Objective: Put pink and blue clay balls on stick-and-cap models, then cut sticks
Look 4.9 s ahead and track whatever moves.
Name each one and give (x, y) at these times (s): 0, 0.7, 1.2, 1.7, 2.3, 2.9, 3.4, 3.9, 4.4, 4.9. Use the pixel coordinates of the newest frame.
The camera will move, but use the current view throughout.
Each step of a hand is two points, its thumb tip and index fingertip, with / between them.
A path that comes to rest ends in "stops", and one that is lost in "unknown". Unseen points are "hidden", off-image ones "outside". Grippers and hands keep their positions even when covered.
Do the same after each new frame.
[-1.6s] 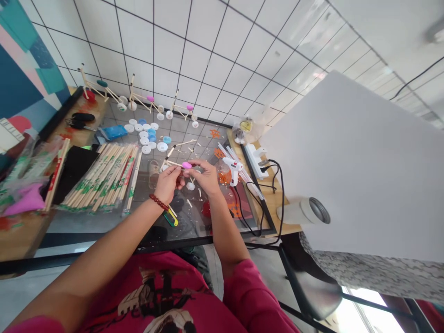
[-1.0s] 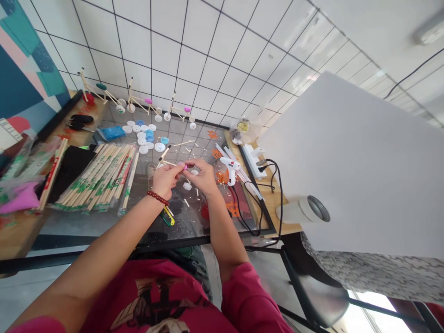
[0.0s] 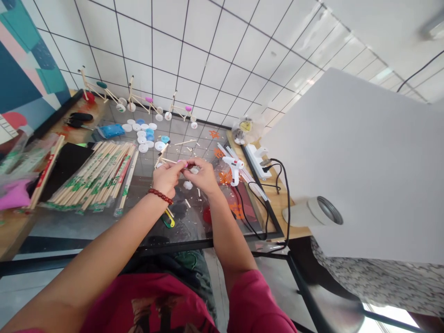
left hand: (187, 161)/(177, 168) (166, 163)/(162, 160) (173, 171)/(166, 153) (169, 169)/(161, 155) (181, 164)/(183, 156) (180, 164)/(185, 163) stops
right hand: (183, 169)/(182, 167) (185, 168)/(184, 163) (183, 166)/(182, 159) (184, 166)/(182, 160) (183, 167)/(180, 157) (183, 166)/(179, 160) (182, 167)/(180, 159) stops

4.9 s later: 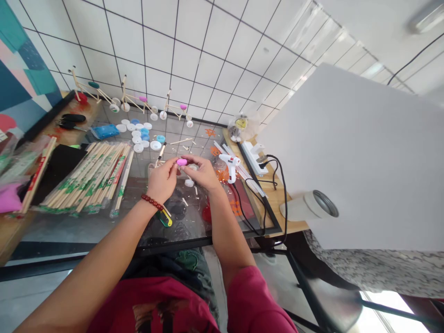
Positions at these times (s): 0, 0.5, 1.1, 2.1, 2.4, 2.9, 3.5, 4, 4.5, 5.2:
left hand: (177, 166)/(181, 159) (177, 167)/(182, 162) (178, 175)/(176, 172) (177, 155)/(179, 168) (180, 156)/(179, 167) (180, 155)/(179, 166) (176, 157)/(178, 167) (182, 157)/(179, 168) (187, 157)/(177, 170) (147, 174)/(145, 170)

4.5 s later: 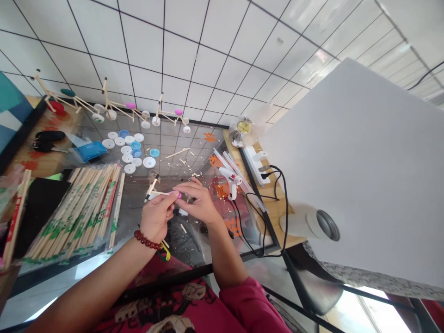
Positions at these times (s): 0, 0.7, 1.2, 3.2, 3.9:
pink clay ball: (179, 195) (176, 194) (177, 194) (260, 292) hidden
stick-and-cap bicycle model: (160, 192) (165, 195) (164, 195) (169, 196) (169, 196)
left hand: (183, 192)/(174, 202) (140, 215)/(137, 206) (148, 205)/(142, 188) unknown
right hand: (176, 200)/(171, 193) (175, 202)/(176, 188) (171, 197)/(173, 194) (261, 288)/(257, 296) (209, 277)/(210, 276)

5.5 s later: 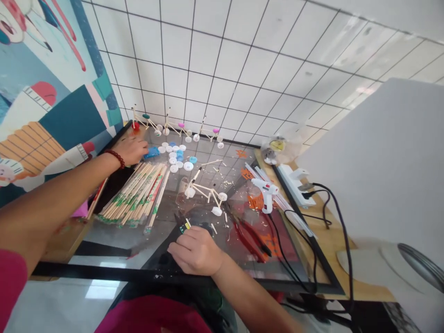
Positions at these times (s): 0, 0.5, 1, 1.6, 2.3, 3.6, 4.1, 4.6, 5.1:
bag of blue clay: (151, 153) (132, 151) (186, 270) (187, 266) (185, 262) (191, 253) (180, 251) (180, 254) (183, 253)
left hand: (143, 155)/(146, 156) (113, 153)/(108, 154) (172, 283)/(171, 284) (175, 286)/(171, 286) unknown
right hand: (169, 253)/(172, 250) (175, 248)/(173, 237) (182, 287)/(187, 251) (186, 286)/(190, 248) (180, 271)/(188, 245) (192, 261)/(196, 236) (185, 288)/(186, 289) (185, 294)/(182, 300) (196, 283)/(194, 296)

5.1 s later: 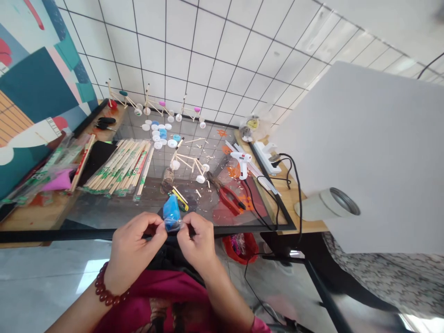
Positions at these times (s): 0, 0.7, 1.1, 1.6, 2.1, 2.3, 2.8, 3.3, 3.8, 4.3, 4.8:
bag of blue clay: (171, 213) (175, 224) (175, 222) (174, 231) (178, 223) (186, 218) (180, 219) (180, 224) (185, 219) (180, 224) (182, 227)
small blue clay piece: hidden hidden hidden hidden (161, 229) (154, 227) (164, 223) (169, 232) (135, 219) hidden hidden
left hand: (162, 225)/(163, 229) (167, 226)/(167, 229) (170, 227)/(174, 223) (168, 231)/(175, 232) (165, 228)/(164, 240) (156, 224)/(158, 226) (163, 220)/(168, 215) (169, 232)/(177, 235) (143, 217)/(152, 211) (175, 230)/(175, 230) (172, 234)/(175, 227)
right hand: (183, 226)/(182, 234) (172, 230)/(171, 209) (180, 222)/(172, 212) (176, 229)/(171, 213) (174, 226)/(176, 217) (179, 221)/(182, 213) (179, 222)/(181, 213) (173, 231)/(174, 215) (182, 223)/(185, 209) (179, 229)/(176, 212) (175, 237)/(179, 218)

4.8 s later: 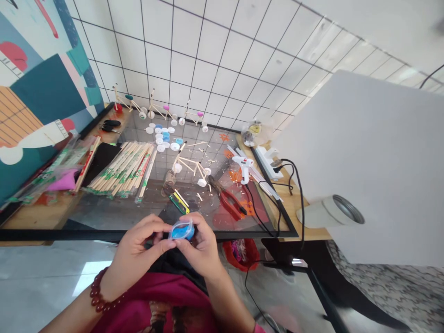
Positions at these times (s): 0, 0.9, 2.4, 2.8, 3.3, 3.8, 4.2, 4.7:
bag of blue clay: (182, 230) (176, 237) (64, 166) stops
small blue clay piece: hidden hidden (38, 183) (70, 197) (119, 218) (170, 241) (170, 239) hidden
left hand: (173, 237)/(175, 230) (168, 229)/(173, 235) (72, 178)/(64, 154) (155, 216)/(170, 203) (131, 214)/(173, 191) (160, 205)/(191, 200) (162, 204)/(182, 195) unknown
right hand: (175, 241)/(179, 221) (180, 230)/(178, 235) (160, 227)/(155, 217) (151, 235)/(150, 196) (104, 315)/(145, 211) (187, 211)/(205, 174) (226, 242)/(191, 205) unknown

